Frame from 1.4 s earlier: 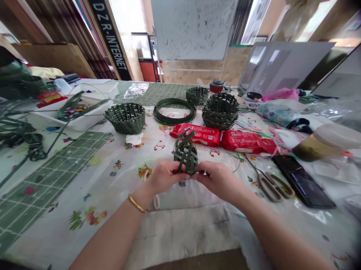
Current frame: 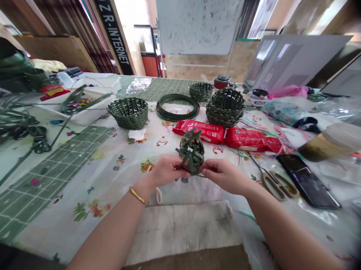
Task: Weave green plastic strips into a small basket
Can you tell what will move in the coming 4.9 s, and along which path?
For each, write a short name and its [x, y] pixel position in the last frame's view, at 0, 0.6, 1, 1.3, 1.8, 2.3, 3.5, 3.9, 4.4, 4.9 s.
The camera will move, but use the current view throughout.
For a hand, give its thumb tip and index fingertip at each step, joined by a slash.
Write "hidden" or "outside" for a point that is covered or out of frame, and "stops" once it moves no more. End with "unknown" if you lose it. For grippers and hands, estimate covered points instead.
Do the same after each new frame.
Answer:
small unfinished green woven basket: [192, 153] [192, 153] [195, 152] [195, 151] [194, 153] [201, 158] [194, 149] [195, 151] [196, 155] [196, 156]
long green plastic strip: [238, 161] [231, 161] [231, 161] [231, 164] [242, 165] [221, 170] [161, 180] [164, 193] [166, 141] [214, 162]
left hand: [190, 176]/[191, 172] [192, 175]/[193, 171] [196, 173]/[192, 171] [195, 172]/[192, 169] [195, 174]/[191, 168] [195, 178]/[194, 174] [199, 170]/[195, 167] [198, 171]/[195, 168] [198, 174]/[191, 169] [197, 174]/[189, 169]
right hand: [203, 173]/[200, 176] [202, 170]/[207, 177] [197, 175]/[206, 180] [197, 172]/[204, 183] [201, 172]/[199, 179] [209, 174]/[206, 177] [201, 171]/[192, 171] [198, 177]/[192, 175] [202, 162]/[202, 154] [218, 150]/[217, 149]

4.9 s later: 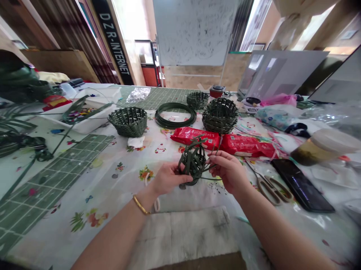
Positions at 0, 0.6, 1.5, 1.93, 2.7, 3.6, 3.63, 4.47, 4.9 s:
small unfinished green woven basket: [192, 163] [191, 161] [188, 159] [187, 157] [193, 156] [196, 153] stops
long green plastic strip: [210, 168] [215, 182] [206, 172] [205, 169] [204, 171] [223, 167] stops
left hand: [194, 180]/[186, 176] [190, 179]/[184, 173] [190, 175]/[187, 172] [188, 180]/[186, 172] [190, 173]/[184, 166] [177, 162]/[181, 161] [180, 165]/[184, 162] [182, 166]/[190, 162] [182, 164]/[191, 160]
right hand: [213, 156]/[212, 156] [207, 161]/[214, 169] [199, 177]/[201, 180] [199, 171]/[204, 173] [202, 170]/[207, 174] [193, 166]/[204, 177] [193, 166]/[204, 177] [194, 163]/[203, 174] [193, 163]/[200, 173]

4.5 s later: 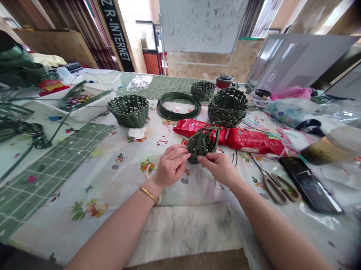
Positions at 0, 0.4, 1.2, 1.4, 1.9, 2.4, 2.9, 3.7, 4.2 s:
small unfinished green woven basket: [202, 146] [202, 145] [207, 144] [200, 147] [199, 147] [197, 145] [193, 146] [197, 144] [197, 143]
long green plastic strip: [231, 162] [230, 163] [236, 161] [227, 159] [226, 158] [230, 151] [213, 174] [194, 123] [188, 122]
left hand: [185, 160]/[195, 156] [185, 158]/[195, 154] [193, 159]/[198, 155] [193, 160]/[192, 160] [193, 161]/[193, 161] [197, 164]/[196, 160] [195, 160]/[193, 160] [198, 162]/[199, 163] [197, 160]/[200, 160]
right hand: [199, 157]/[207, 169] [198, 157]/[204, 168] [202, 160]/[211, 170] [197, 165]/[204, 175] [197, 167]/[205, 176] [206, 164]/[202, 166] [205, 154]/[205, 163] [200, 166]/[194, 166] [200, 167]/[194, 166]

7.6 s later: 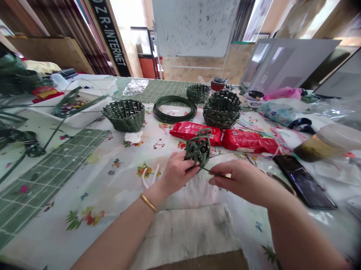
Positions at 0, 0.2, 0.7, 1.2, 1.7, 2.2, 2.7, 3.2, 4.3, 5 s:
long green plastic strip: [217, 174] [217, 161] [227, 163] [232, 175] [217, 163] [217, 162] [216, 162] [265, 194] [217, 162] [261, 189]
left hand: [198, 167]/[198, 166] [196, 167]/[197, 165] [192, 167]/[198, 161] [193, 165]/[195, 163] [193, 163]/[194, 163] [197, 166]/[198, 162] [195, 160]/[195, 158] [195, 161]/[197, 159] [196, 163]/[198, 161] [189, 163]/[191, 160]
right hand: [213, 174]/[215, 180] [215, 163]/[210, 164] [205, 167]/[203, 163] [207, 163]/[215, 171] [205, 161]/[210, 170] [203, 163]/[213, 173] [205, 160]/[210, 157] [201, 160]/[202, 157] [202, 162]/[205, 164] [203, 160]/[200, 159]

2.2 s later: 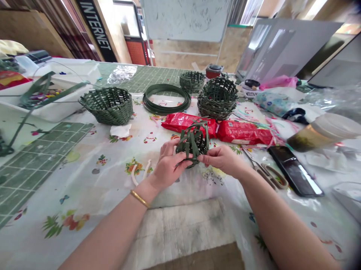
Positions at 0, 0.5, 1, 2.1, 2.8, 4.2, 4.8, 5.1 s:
long green plastic strip: [212, 156] [210, 156] [261, 189] [212, 156] [257, 183] [263, 182] [224, 175] [254, 198]
left hand: [190, 161]/[192, 157] [189, 155]/[189, 152] [189, 156]/[190, 154] [190, 158]/[191, 156] [181, 158]/[184, 156] [190, 153]/[189, 154] stops
right hand: [197, 158]/[207, 167] [199, 154]/[204, 151] [195, 154]/[196, 151] [195, 156]/[199, 159] [197, 155]/[194, 153] [212, 154]/[212, 155] [201, 150]/[201, 161] [197, 155]/[193, 154]

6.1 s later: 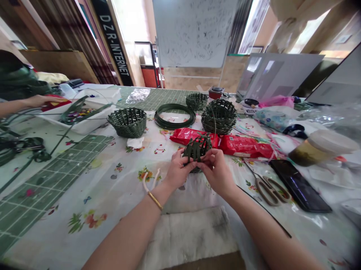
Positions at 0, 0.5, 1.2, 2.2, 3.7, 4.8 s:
long green plastic strip: [243, 191] [243, 185] [234, 187] [240, 187] [199, 161] [202, 167]
left hand: [196, 162]/[197, 163] [195, 161]/[195, 162] [197, 162]/[198, 165] [196, 161]/[195, 164] [191, 163]/[194, 159] [201, 170]/[198, 163]
right hand: [201, 162]/[206, 156] [204, 162]/[204, 147] [200, 160]/[209, 159] [206, 162]/[205, 159] [200, 163]/[207, 180] [201, 168]/[211, 182]

